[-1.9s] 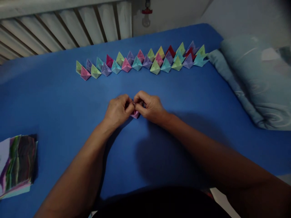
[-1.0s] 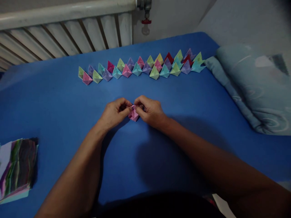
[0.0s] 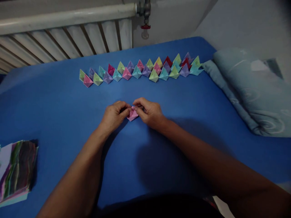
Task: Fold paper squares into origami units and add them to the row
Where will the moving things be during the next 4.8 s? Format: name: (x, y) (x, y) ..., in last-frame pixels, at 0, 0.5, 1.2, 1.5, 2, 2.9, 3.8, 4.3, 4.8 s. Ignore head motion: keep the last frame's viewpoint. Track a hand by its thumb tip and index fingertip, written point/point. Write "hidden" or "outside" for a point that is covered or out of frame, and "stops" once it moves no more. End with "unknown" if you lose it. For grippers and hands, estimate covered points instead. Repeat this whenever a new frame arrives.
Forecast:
pink origami unit: (132, 114) (133, 114) (134, 114) (135, 115) (135, 116) (133, 119) (133, 120) (137, 111) (136, 111)
left hand: (131, 109)/(131, 112) (131, 109)/(132, 112) (132, 109)/(133, 110) (133, 109)/(133, 112) (133, 110)/(133, 111) (131, 113)/(132, 114) (131, 113)/(132, 114) (131, 98)/(139, 104) (136, 107)/(135, 102)
right hand: (135, 108)/(132, 107) (136, 108)/(132, 107) (136, 105)/(133, 106) (136, 105)/(136, 110) (136, 107)/(136, 111) (135, 111)/(136, 114) (135, 111)/(136, 115) (143, 101)/(141, 105) (140, 104)/(139, 108)

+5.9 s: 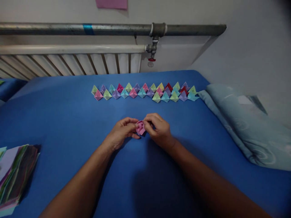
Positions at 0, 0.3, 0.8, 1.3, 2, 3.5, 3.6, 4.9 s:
left hand: (141, 124)/(140, 123) (137, 124)/(136, 121) (140, 130)/(140, 130) (139, 130)/(140, 132) (141, 129)/(141, 132) (139, 124)/(141, 126) stops

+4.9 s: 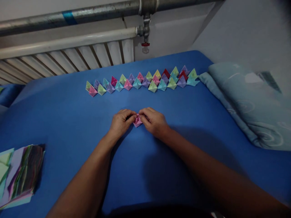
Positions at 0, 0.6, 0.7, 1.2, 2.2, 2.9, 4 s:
left hand: (135, 116)/(137, 118) (135, 116)/(138, 118) (136, 116)/(138, 119) (135, 115)/(138, 118) (135, 116)/(138, 117) (131, 113)/(134, 112) (134, 114)/(135, 113)
right hand: (140, 115)/(138, 116) (140, 113)/(139, 117) (140, 113)/(139, 117) (139, 113)/(139, 118) (139, 114)/(139, 117) (141, 112)/(140, 116) (143, 125)/(141, 125)

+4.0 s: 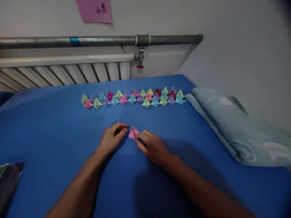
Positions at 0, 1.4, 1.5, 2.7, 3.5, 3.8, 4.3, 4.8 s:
pink origami unit: (134, 133) (142, 107) (140, 106) (119, 121) (89, 113) (72, 105) (75, 100) (76, 101)
left hand: (128, 130)/(129, 128) (127, 128)/(130, 127) (127, 128)/(130, 127) (108, 122)/(112, 120) (87, 118)/(89, 118) (70, 107)/(72, 108) (76, 103)/(73, 100) (65, 107)/(65, 102)
right hand: (136, 141)/(134, 141) (140, 115)/(137, 116) (141, 114)/(139, 115) (128, 118)/(124, 118) (128, 117)/(125, 118) (126, 116)/(125, 118) (126, 116)/(124, 117) (126, 114)/(124, 116)

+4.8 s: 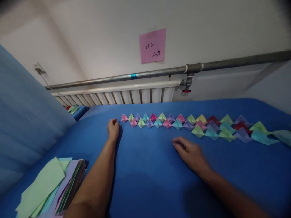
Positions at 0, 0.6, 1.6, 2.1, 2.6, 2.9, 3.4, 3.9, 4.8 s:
pink origami unit: (124, 118) (124, 118) (157, 181) (158, 200) (148, 191) (149, 187) (142, 183) hidden hidden
left hand: (116, 122)/(117, 118) (120, 123)/(119, 119) (160, 209)/(159, 206) (152, 195)/(151, 201) (142, 182)/(141, 187) (151, 184)/(147, 183) (141, 173)/(142, 171) (136, 180)/(139, 172) (151, 188)/(154, 195)
right hand: (175, 143)/(171, 143) (175, 144)/(171, 146) (163, 192)/(160, 190) (156, 205)/(157, 207) (160, 212)/(157, 215) outside outside (164, 205)/(156, 203) outside/(144, 217)

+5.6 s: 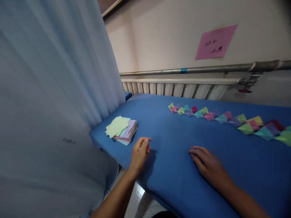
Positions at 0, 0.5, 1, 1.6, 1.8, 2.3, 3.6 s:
light green paper square: (118, 125) (117, 126) (153, 131) (214, 141) (216, 141) (228, 139) (213, 141)
left hand: (149, 138)/(151, 140) (112, 137)/(111, 133) unknown
right hand: (193, 154)/(187, 153) (192, 154)/(186, 153) (206, 157)/(199, 155) (249, 156)/(244, 152) (250, 150)/(247, 146) (261, 148)/(258, 146) (227, 150)/(221, 148)

